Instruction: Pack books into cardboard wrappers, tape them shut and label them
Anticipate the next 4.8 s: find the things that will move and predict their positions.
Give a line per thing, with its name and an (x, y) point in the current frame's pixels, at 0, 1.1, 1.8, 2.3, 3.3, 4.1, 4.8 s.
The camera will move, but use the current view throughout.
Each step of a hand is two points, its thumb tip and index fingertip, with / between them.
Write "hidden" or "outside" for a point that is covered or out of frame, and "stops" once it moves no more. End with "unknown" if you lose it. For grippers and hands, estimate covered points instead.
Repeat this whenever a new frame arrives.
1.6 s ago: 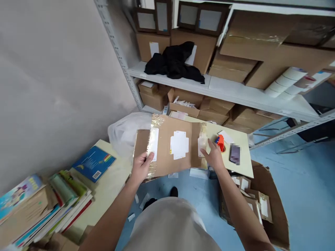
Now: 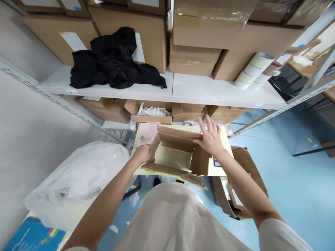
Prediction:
orange and blue tape dispenser: (202, 148) (202, 148) (202, 148) (202, 148) (202, 148) (202, 148) (190, 145)
left hand: (149, 151)/(150, 151) (154, 152)/(155, 142) (151, 160)/(155, 159) (153, 159)/(152, 158) (158, 159)/(154, 150) (177, 168)/(170, 147) (173, 157)/(171, 149)
right hand: (195, 139)/(201, 121) (194, 148)/(194, 139) (195, 154)/(194, 144) unknown

